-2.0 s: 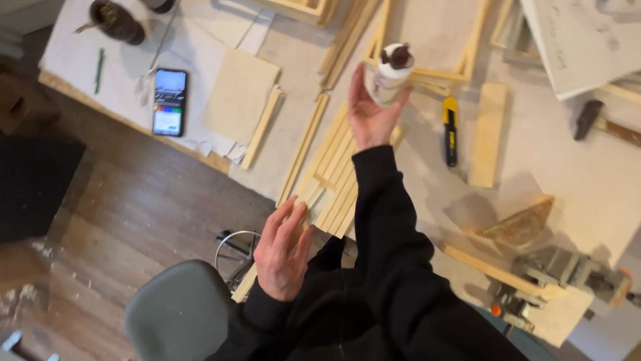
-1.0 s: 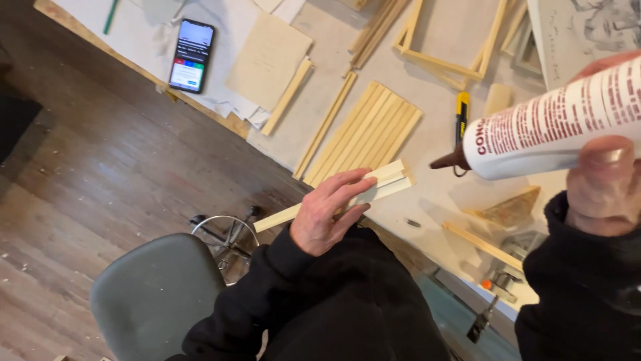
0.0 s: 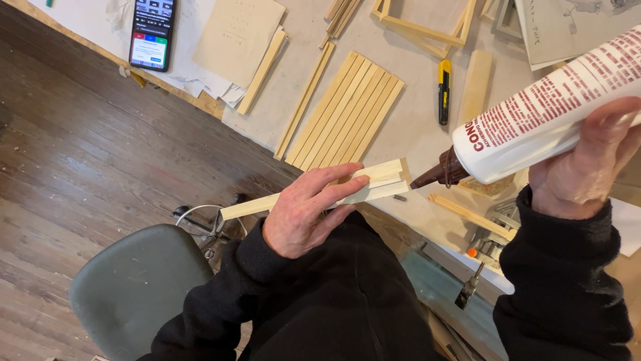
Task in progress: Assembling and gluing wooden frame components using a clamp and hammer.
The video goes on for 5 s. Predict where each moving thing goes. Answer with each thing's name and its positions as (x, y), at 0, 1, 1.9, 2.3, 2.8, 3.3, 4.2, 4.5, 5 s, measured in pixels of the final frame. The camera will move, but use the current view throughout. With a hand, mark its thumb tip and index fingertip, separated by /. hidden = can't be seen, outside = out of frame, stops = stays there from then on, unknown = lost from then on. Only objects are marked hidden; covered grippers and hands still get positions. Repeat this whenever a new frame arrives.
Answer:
white glue bottle: (551, 110) (547, 108) (423, 39) (411, 31) stops
long wooden frame strip: (312, 193) (313, 194) (249, 199) (250, 185) (319, 172) (319, 180) (321, 178) (323, 179) (375, 199)
short wooden frame strip: (363, 195) (363, 199) (299, 189) (289, 185) (356, 195) (356, 205) (366, 199) (367, 199) (412, 220)
left hand: (350, 210)/(364, 178) (350, 215)/(368, 182) (290, 208)/(295, 174) (287, 202)/(291, 167) (341, 207)/(370, 178) (343, 217)/(372, 189) (350, 210)/(380, 182) (353, 211)/(384, 183) (393, 231)/(430, 205)
right hand: (604, 127)/(583, 93) (612, 115)/(583, 86) (408, 56)/(410, 52) (349, 81)/(342, 66) (436, 210)/(419, 183) (435, 217)/(419, 200) (446, 234)/(444, 200) (429, 238)/(422, 202) (513, 304)/(503, 257)

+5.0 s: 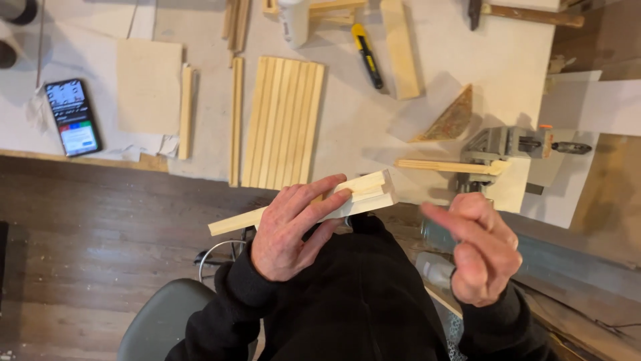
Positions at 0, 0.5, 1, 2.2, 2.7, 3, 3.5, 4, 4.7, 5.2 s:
long wooden frame strip: (297, 206) (548, 206) (615, 220) (531, 176) (538, 162) (533, 93) (525, 84) (613, 58) (613, 58) (540, 82)
short wooden frame strip: (340, 209) (488, 210) (516, 221) (508, 204) (529, 206) (471, 143) (454, 143) stops
paint-stained triangular plate: (452, 119) (452, 119) (452, 119) (452, 119) (452, 119) (452, 119) (452, 119) (452, 119) (452, 119) (477, 110)
left hand: (333, 225)/(345, 189) (484, 222)/(504, 196) (519, 231)/(533, 209) (520, 224)/(543, 213) (543, 223)/(566, 213) (479, 151)/(493, 139) (471, 144)/(461, 135) (567, 115)/(599, 84) (462, 104)/(444, 76) (465, 115)/(469, 95)
right hand: (461, 246)/(438, 203) (614, 237)/(578, 223) (506, 220)/(479, 219) (571, 198)/(557, 215) (511, 177)/(488, 168) (515, 94)/(519, 85) (510, 83)/(519, 74) (580, 190)/(543, 145) (539, 145)/(529, 156) (495, 95)/(501, 78)

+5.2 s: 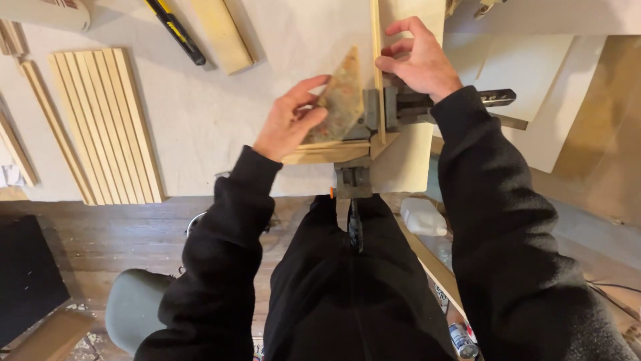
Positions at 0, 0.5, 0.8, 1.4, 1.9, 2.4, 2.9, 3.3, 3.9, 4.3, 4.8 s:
long wooden frame strip: (378, 68) (379, 63) (375, 62) (375, 48) (375, 48) (375, 48) (378, 65) (380, 66) (378, 59) stops
short wooden frame strip: (329, 146) (329, 146) (329, 146) (313, 143) (313, 146) (310, 149) (311, 148) (328, 146) (320, 146) (315, 143) (315, 140)
wooden spacer block: (320, 155) (320, 155) (320, 155) (320, 155) (320, 155) (320, 155) (307, 158) (326, 157) (330, 156) (332, 155) (329, 146)
paint-stained triangular plate: (339, 102) (355, 111) (354, 112) (345, 120) (347, 126) (354, 121) (358, 112) stops
metal corner clamp: (376, 128) (376, 128) (376, 128) (376, 128) (376, 128) (376, 128) (376, 128) (376, 128) (376, 128) (376, 128) (342, 182)
left hand: (324, 112)/(328, 80) (343, 116)/(350, 85) (341, 114)/(349, 87) (285, 171)/(295, 138) (280, 166)/(299, 140) (285, 171)/(295, 140) (288, 173)/(307, 157) (313, 176)/(336, 158) (323, 168)/(347, 153) (335, 174)/(347, 159) (345, 161)/(354, 151)
right hand: (377, 64)/(387, 34) (378, 63)/(382, 35) (380, 61)/(380, 35) (349, 122)/(337, 90) (357, 140)/(332, 113) (364, 108)/(359, 80) (382, 57)/(388, 37) (384, 51)/(388, 39) (410, 173)/(412, 169) (356, 240)/(367, 226) (359, 221)/(348, 223)

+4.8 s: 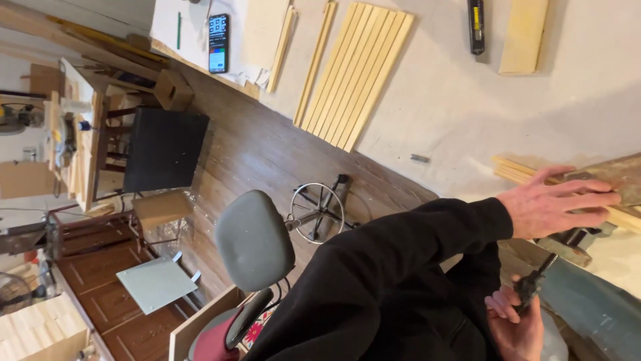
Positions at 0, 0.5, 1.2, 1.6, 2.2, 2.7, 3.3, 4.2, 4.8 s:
short wooden frame strip: (551, 180) (595, 190) (572, 192) (574, 192) (575, 193) (583, 188) (577, 189) (567, 184) (567, 181)
wooden spacer block: (561, 195) (598, 208) (576, 206) (578, 207) (583, 212) (589, 209) (579, 211) (572, 207) (572, 203)
metal corner clamp: (576, 239) outside outside outside outside outside outside outside outside
left hand: (578, 220)/(607, 216) (598, 236)/(624, 233) (580, 229)/(606, 221) (585, 227)/(608, 221) (629, 251)/outside (633, 250)/outside (619, 246)/outside (613, 244)/outside (610, 243)/outside
right hand: (538, 291)/(518, 284) (539, 313)/(513, 305) (534, 312)/(515, 304) (537, 309)/(513, 295) outside outside outside outside outside

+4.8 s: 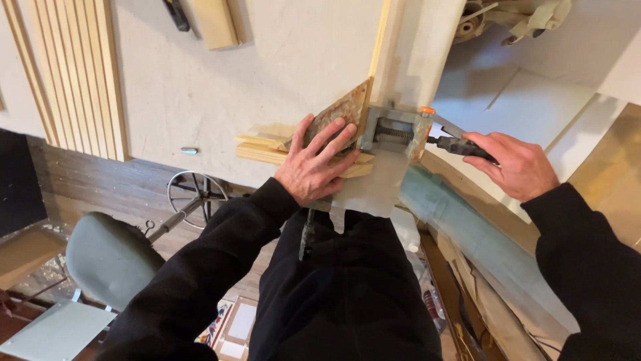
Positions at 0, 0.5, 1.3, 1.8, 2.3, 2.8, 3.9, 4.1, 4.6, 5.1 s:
wooden spacer block: (303, 160) (308, 161) (308, 172) (293, 182) (312, 171) (302, 177) (293, 211) (307, 227) (308, 234) (304, 240)
metal corner clamp: (373, 140) (372, 138) (371, 140) (376, 139) (381, 139) (353, 152) stops
left hand: (337, 184)/(355, 154) (337, 183)/(354, 152) (337, 180)/(353, 153) (342, 179)/(355, 151) (345, 171)/(363, 140) (333, 165)/(354, 139) (254, 140)/(269, 133) (251, 140)/(267, 133) (249, 139)/(264, 130) (245, 139)/(262, 130)
right hand: (465, 160)/(468, 136) (465, 150)/(471, 143) (436, 152)/(450, 137) (444, 151)/(462, 146) (328, 233)/(306, 229) (293, 181)/(356, 177) (294, 184)/(333, 169) (292, 187)/(330, 172) (287, 188)/(323, 172) (284, 190)/(321, 175)

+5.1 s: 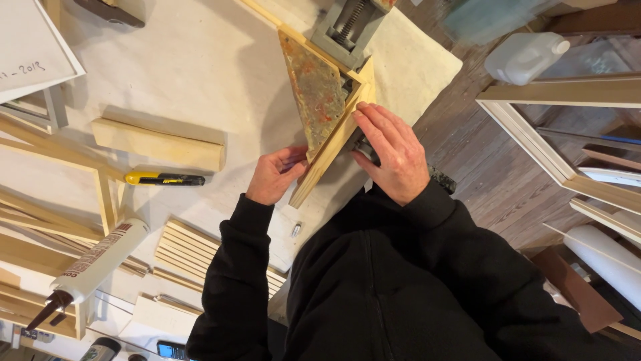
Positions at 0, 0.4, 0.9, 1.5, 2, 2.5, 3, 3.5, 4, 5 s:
short wooden frame strip: (330, 130) (329, 134) (329, 134) (326, 138) (319, 139) (314, 140) (308, 143) (328, 119) (335, 117) (348, 112)
wooden spacer block: (329, 152) (331, 154) (337, 155) (340, 161) (367, 152) stops
metal corner clamp: (345, 62) (345, 62) (345, 62) (345, 62) (345, 62) (349, 92) (344, 97) (335, 98) (353, 91) (368, 57)
left hand: (305, 165)/(308, 148) (303, 168)/(307, 149) (304, 168)/(307, 150) (301, 172)/(304, 152) (297, 174)/(299, 156) (291, 177)/(293, 158) (286, 176)/(288, 159) (327, 143)/(322, 118) (360, 141)/(350, 111) (424, 138)/(434, 146)
right hand: (358, 157)/(357, 112) (360, 92)/(374, 83) (360, 94)/(372, 91) (366, 89)/(368, 94) (385, 107)/(382, 108) (417, 202)/(423, 179) (421, 188)/(408, 203) (407, 196)/(401, 195) (404, 211)/(410, 187) outside

